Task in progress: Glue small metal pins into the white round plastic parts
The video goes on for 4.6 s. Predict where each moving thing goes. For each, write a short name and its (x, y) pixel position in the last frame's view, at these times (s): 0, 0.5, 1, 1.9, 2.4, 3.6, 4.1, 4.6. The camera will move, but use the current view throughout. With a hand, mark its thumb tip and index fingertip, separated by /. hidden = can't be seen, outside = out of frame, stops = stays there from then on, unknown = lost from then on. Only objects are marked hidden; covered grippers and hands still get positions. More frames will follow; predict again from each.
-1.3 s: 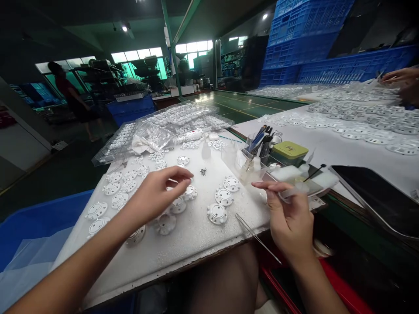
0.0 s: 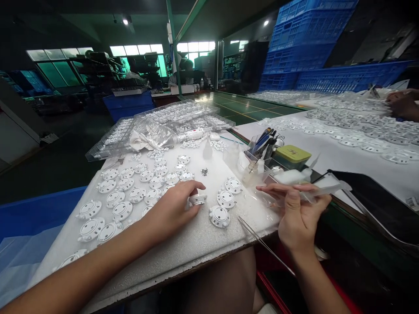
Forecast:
clear syringe with orange needle tip: (311, 193) (316, 204) (353, 212) (310, 209) (310, 209) (310, 209) (310, 209) (287, 222)
metal tweezers: (266, 246) (266, 246) (266, 246) (266, 246) (251, 217) (222, 167) (223, 171) (223, 171)
white round plastic part: (197, 200) (196, 206) (200, 211) (198, 222) (200, 218) (201, 222) (198, 222) (197, 224)
left hand: (197, 202)/(204, 191) (198, 209)/(204, 190) (202, 214)/(209, 195) (202, 222)/(209, 203) (203, 225)/(207, 211) (202, 228)/(211, 213) (199, 227)/(210, 217) (198, 230)/(203, 224)
right hand: (288, 191)/(298, 191) (290, 199)/(301, 198) (303, 200)/(330, 204) (272, 248)/(316, 237) (284, 222)/(259, 220) (218, 167)/(220, 174) (297, 201)/(313, 187) (389, 222)/(289, 240)

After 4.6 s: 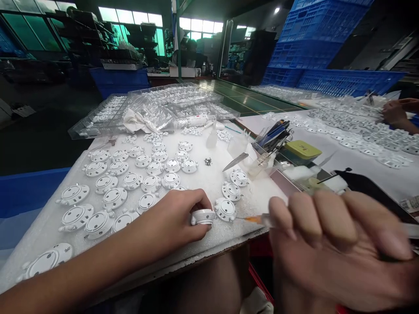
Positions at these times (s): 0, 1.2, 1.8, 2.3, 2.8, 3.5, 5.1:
clear syringe with orange needle tip: (334, 226) (269, 199) (283, 204) (297, 209) (258, 199) (268, 205) (329, 220)
right hand: outside/(336, 248) (324, 183)/(297, 208) unknown

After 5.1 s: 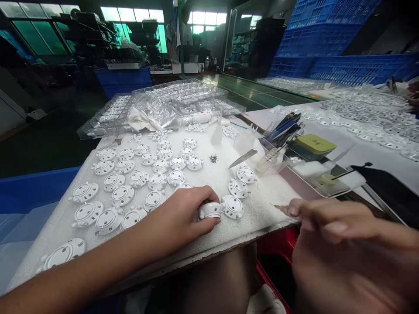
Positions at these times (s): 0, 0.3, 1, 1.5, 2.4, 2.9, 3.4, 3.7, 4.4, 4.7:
clear syringe with orange needle tip: (347, 220) (321, 211) (306, 224) stops
metal tweezers: (243, 158) (243, 158) (243, 158) (264, 155) (236, 169) (236, 168) (236, 169) (237, 169) (245, 166) (241, 164)
white round plastic part: (210, 211) (210, 212) (211, 212) (212, 214) (213, 214) (213, 214) (213, 213) (213, 213) (212, 207) (196, 183)
left hand: (216, 220)/(219, 212) (216, 219)/(219, 213) (215, 219)/(220, 213) (216, 222)/(222, 211) (215, 224)/(223, 212) (214, 223)/(223, 211) (214, 223)/(221, 212) (215, 222)/(221, 211) (213, 214)/(219, 205) (197, 186)/(199, 182)
right hand: (410, 284)/(329, 238) (383, 227)/(288, 197) (309, 170)/(283, 160) (242, 161)/(236, 157) (230, 171)/(224, 165) (230, 172)/(224, 165) (231, 172)/(224, 166) (231, 172)/(225, 166) (235, 168)/(231, 164) (234, 162)/(231, 172)

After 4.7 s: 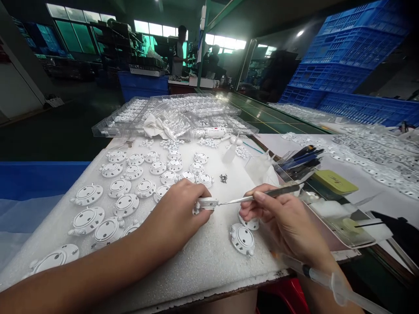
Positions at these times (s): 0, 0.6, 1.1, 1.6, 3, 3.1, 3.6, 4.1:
metal tweezers: (261, 195) (258, 190) (259, 191) (243, 186) (265, 185) (268, 184) (260, 184) (244, 188)
white round plastic part: (206, 204) (207, 199) (207, 199) (212, 201) (213, 202) (213, 202) (214, 201) (215, 206)
left hand: (206, 208)/(209, 204) (214, 203)/(211, 203) (214, 203)/(211, 201) (223, 206)/(222, 205) (226, 207)/(216, 209) (226, 206)/(215, 208) (230, 205)/(218, 207) (228, 205)/(211, 211)
right hand: (253, 191)/(246, 200) (244, 189)/(236, 195) (249, 187)/(243, 193) (223, 192)/(221, 186) (259, 172)/(246, 172) (258, 174)/(255, 171) (257, 179)/(248, 189) (235, 188)/(234, 200)

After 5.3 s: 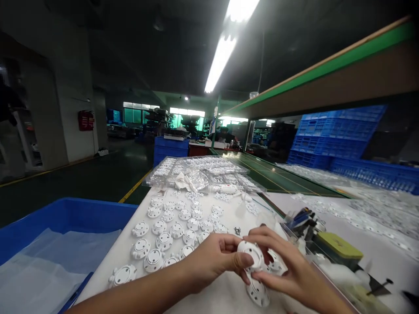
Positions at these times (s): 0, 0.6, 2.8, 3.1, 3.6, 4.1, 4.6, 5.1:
white round plastic part: (251, 256) (316, 300) (288, 290) stops
white round plastic part: (210, 271) (210, 271) (243, 277) (245, 291) (247, 292) (246, 296) stops
left hand: (257, 262)/(262, 261) (236, 227)/(239, 233) (252, 291)/(260, 286) (237, 304)/(257, 294) (237, 304)/(256, 291) (239, 310)/(254, 297) (238, 311)/(255, 303) (239, 312)/(254, 299)
right hand: (256, 268)/(245, 239) (316, 310)/(319, 291) outside (384, 305)/outside outside outside (380, 309)/outside unknown

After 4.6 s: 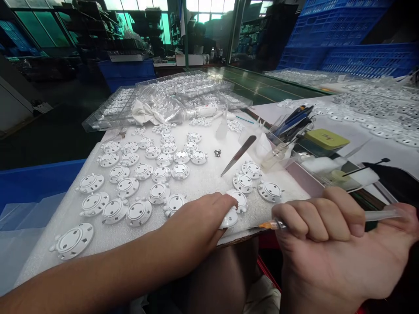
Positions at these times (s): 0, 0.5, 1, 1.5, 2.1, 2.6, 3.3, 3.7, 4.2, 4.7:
clear syringe with orange needle tip: (334, 219) (326, 217) (319, 216) (311, 221) (311, 218) (303, 220) (296, 217) (298, 218) (297, 217) (299, 220)
white round plastic part: (228, 217) (228, 215) (223, 223) (223, 230) (220, 223) (219, 220) stops
left hand: (219, 224)/(236, 212) (220, 224)/(235, 210) (250, 227)/(258, 225) (249, 237)/(248, 245) (249, 227)/(248, 236) (240, 227)/(238, 233) (235, 235)/(233, 239) (233, 234)/(231, 238) (233, 235)/(233, 239) (233, 238)/(233, 242)

